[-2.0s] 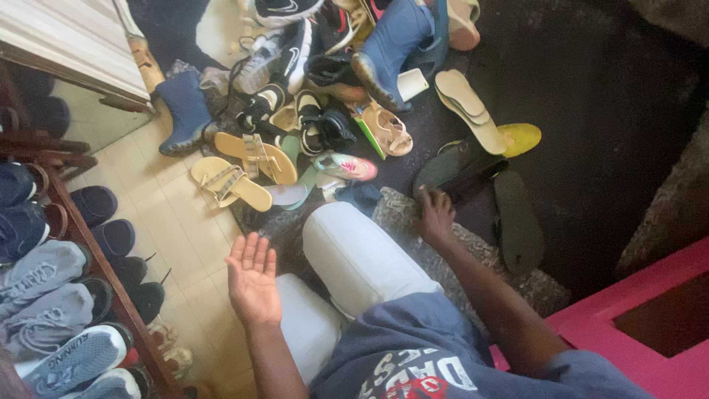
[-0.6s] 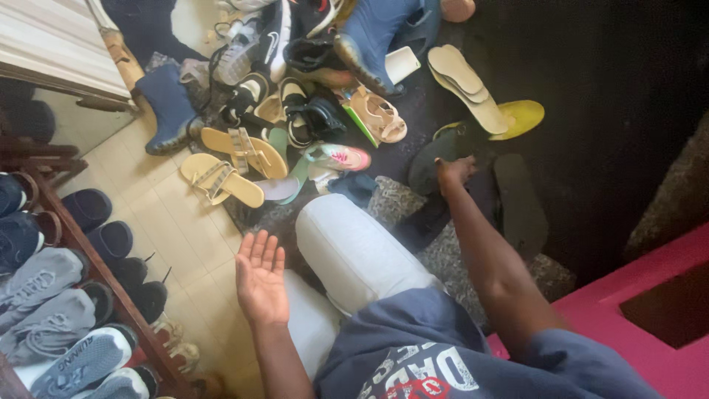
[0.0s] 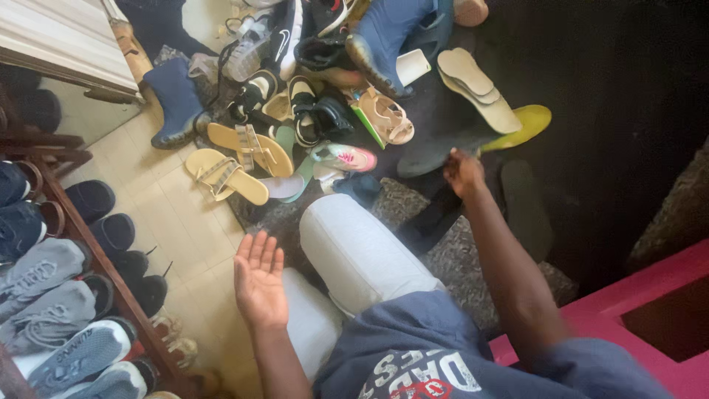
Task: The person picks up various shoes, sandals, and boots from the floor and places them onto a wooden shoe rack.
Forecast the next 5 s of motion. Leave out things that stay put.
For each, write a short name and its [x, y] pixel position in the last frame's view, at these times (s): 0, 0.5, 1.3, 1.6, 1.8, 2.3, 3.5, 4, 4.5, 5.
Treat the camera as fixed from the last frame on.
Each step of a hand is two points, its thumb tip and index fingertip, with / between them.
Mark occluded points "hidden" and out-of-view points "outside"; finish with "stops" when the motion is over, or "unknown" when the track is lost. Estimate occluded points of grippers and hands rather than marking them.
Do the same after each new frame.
dark green flip-flop: [441, 155] [557, 190] [523, 200] [504, 176] [407, 179] [253, 289] [248, 230] stops
dark green flip-flop: [526, 211] [526, 211] [493, 224] [461, 195] [347, 225] [154, 377] [196, 295] [215, 283] [218, 290] [218, 296]
left hand: [236, 258]/[248, 235] [238, 257]/[251, 234] [257, 260]/[268, 234] [314, 250]/[313, 230] [346, 260]/[345, 237] [240, 319]/[255, 290] [247, 272]/[235, 273] [276, 264]/[263, 267] [272, 258]/[267, 260] [269, 261]/[276, 261]
right hand: [456, 152]/[458, 155] [536, 200]/[549, 192] [502, 224]/[528, 234] [490, 214]/[485, 203] [413, 216]/[403, 209] [259, 317]/[249, 277] [266, 237]/[257, 219] [274, 229]/[259, 212] [279, 272]/[269, 255] [285, 261]/[277, 249]

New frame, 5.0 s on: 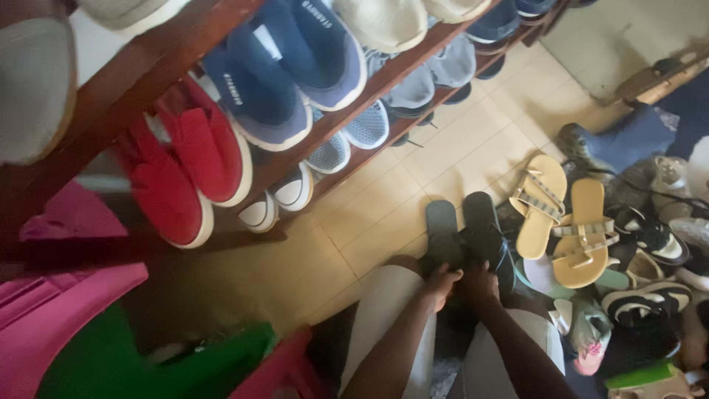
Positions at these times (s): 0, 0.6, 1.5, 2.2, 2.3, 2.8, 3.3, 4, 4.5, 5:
dark green flip-flop: [485, 238] [485, 246] [440, 270] [177, 188] [180, 189] hidden hidden hidden hidden hidden
dark green flip-flop: [443, 242] [446, 261] hidden [398, 237] [398, 237] [398, 237] [398, 237] [440, 250] [439, 252] [356, 145]
red slip-on sneaker: [164, 186] [164, 186] [162, 185] [121, 212] [123, 214] [163, 187] [164, 184] [152, 179] stops
red slip-on sneaker: [207, 144] [207, 144] [207, 144] [207, 144] [207, 144] [207, 144] [207, 144] [207, 144] [200, 139] [172, 155]
left hand: [461, 271]/[445, 265] [446, 268]/[440, 259] [190, 217]/[206, 206] [141, 253]/[150, 238] [139, 244]/[155, 240] [176, 212]/[195, 207] [178, 212]/[203, 203] [213, 203]/[222, 195] [214, 173]/[227, 173] [183, 192]/[197, 188]
right hand: [459, 286]/[469, 273] [450, 288]/[456, 277] [442, 307]/[460, 290] [175, 193]/[186, 172] [183, 178]/[158, 151] [215, 203]/[191, 161] [329, 238]/[324, 215] [443, 307]/[444, 298] [434, 306]/[438, 298] [404, 216]/[412, 185]

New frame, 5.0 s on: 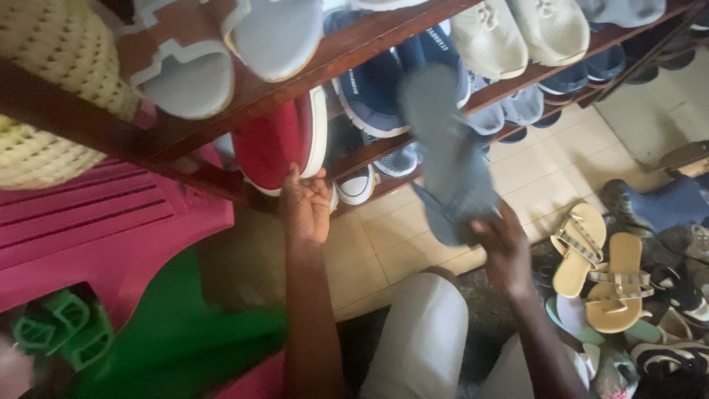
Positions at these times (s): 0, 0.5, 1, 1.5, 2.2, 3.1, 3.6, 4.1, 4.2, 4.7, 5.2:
dark green flip-flop: [449, 157] [332, 134] [354, 134] [344, 165] stops
red slip-on sneaker: [301, 133] [290, 129] [320, 125] stops
blue knit slip-on sneaker: [371, 94] [371, 94] [371, 94] [371, 94] [371, 94] [371, 94] [371, 94] [371, 94] [371, 94] [366, 87] [418, 110]
blue knit slip-on sneaker: [438, 53] [438, 53] [438, 53] [438, 53] [438, 53] [438, 53] [438, 53] [436, 64] [432, 64] [438, 64] [532, 129]
tan strappy sandal: [618, 284] [618, 284] [618, 284] [618, 284] [618, 284] [667, 334] [529, 229] [530, 253] [528, 260] [559, 296] [633, 326]
left hand: [291, 167]/[303, 167] [275, 159]/[287, 157] [319, 154]/[332, 161] [322, 157]/[331, 162] [500, 274]/[496, 265] [526, 283]/[523, 276] [414, 175]/[411, 170] [428, 86]/[426, 98] [431, 82]/[419, 103] [437, 86]/[378, 95] [463, 194]/[413, 162]
right hand: [478, 229]/[487, 203] [345, 143]/[357, 116] [352, 152]/[355, 122] [373, 190]/[373, 178] [547, 362]/[542, 353] [596, 364]/[603, 357] [538, 301]/[528, 290] [536, 326]/[528, 309] [538, 330]/[528, 313] [559, 359]/[544, 338] [621, 394]/[612, 369]

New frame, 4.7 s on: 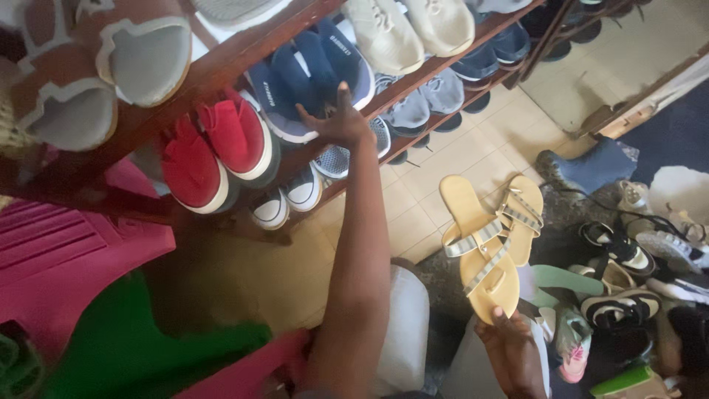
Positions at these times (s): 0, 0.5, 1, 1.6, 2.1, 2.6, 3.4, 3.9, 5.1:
blue knit slip-on sneaker: [284, 98] [324, 110] [404, 241] [406, 236] [402, 246] [401, 241] [401, 239] [399, 244] [389, 238]
blue knit slip-on sneaker: [336, 67] [408, 107] [452, 272] [442, 271] [451, 275] [446, 267] [446, 265] [445, 266] [434, 255]
tan strappy sandal: [480, 249] [539, 260] [411, 130] [340, 79] stops
tan strappy sandal: [521, 216] [521, 216] [521, 216] [521, 216] [521, 216] [512, 228] [531, 264] [531, 258] [294, 121]
left hand: [345, 85]/[297, 103] [377, 176]/[333, 156] [409, 285]/[393, 256] [418, 289]/[403, 259] [413, 292]/[394, 264] [410, 300]/[386, 271] [408, 297]/[383, 272] [411, 299]/[384, 272] [414, 280]/[391, 256]
right hand: [498, 308]/[486, 293] [552, 325]/[544, 306] [447, 201]/[442, 189] [360, 109]/[383, 97] [417, 175]/[421, 160] [509, 266]/[524, 273] [536, 282]/[577, 286] [537, 291]/[538, 288] [322, 144]/[322, 124]

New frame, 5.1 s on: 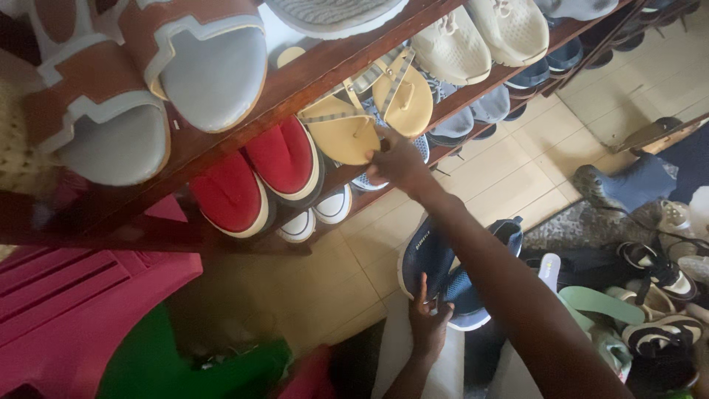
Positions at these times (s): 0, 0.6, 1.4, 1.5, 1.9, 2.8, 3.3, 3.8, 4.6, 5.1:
blue knit slip-on sneaker: [427, 257] [430, 257] [473, 163] [444, 127] [338, 111] [339, 117] [332, 108] [336, 97] stops
blue knit slip-on sneaker: [479, 283] [476, 289] [551, 190] [527, 144] [417, 85] [405, 70] stops
left hand: [451, 304]/[423, 274] [447, 307]/[420, 277] [482, 282]/[435, 228] [467, 254]/[417, 202] [398, 146]/[355, 131] [364, 154]/[335, 142] [353, 136]/[346, 131] [355, 180]/[333, 166] [512, 280]/[503, 271] [522, 261]/[501, 251]
right hand: [368, 153]/[368, 129] [415, 140]/[415, 136] [522, 276]/[534, 254] [524, 230]/[533, 199] [453, 95]/[441, 84] [457, 180]/[446, 173] [481, 330]/[466, 323] [499, 350]/[497, 338] outside outside

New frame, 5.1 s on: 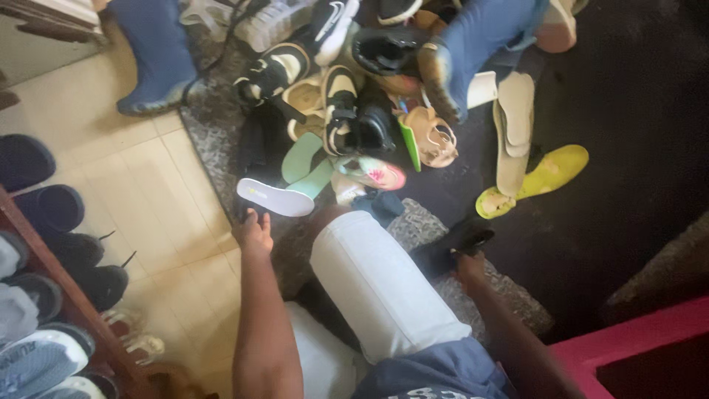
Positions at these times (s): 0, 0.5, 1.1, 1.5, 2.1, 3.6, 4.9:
black slip-on shoe: [454, 246] [444, 233] [340, 311] [395, 191] [7, 313] outside outside
black slip-on shoe: [260, 155] [160, 288] [311, 377] [354, 344] outside outside outside
left hand: [249, 211]/[242, 219] [151, 300]/[115, 303] [249, 336]/[255, 313] outside/[346, 330] outside outside [249, 321]/[230, 296]
right hand: [455, 250]/[457, 246] [457, 244]/[466, 237] [424, 240]/[439, 218] [400, 214]/[413, 182] [163, 296]/[137, 267] outside [357, 252]/[351, 243]

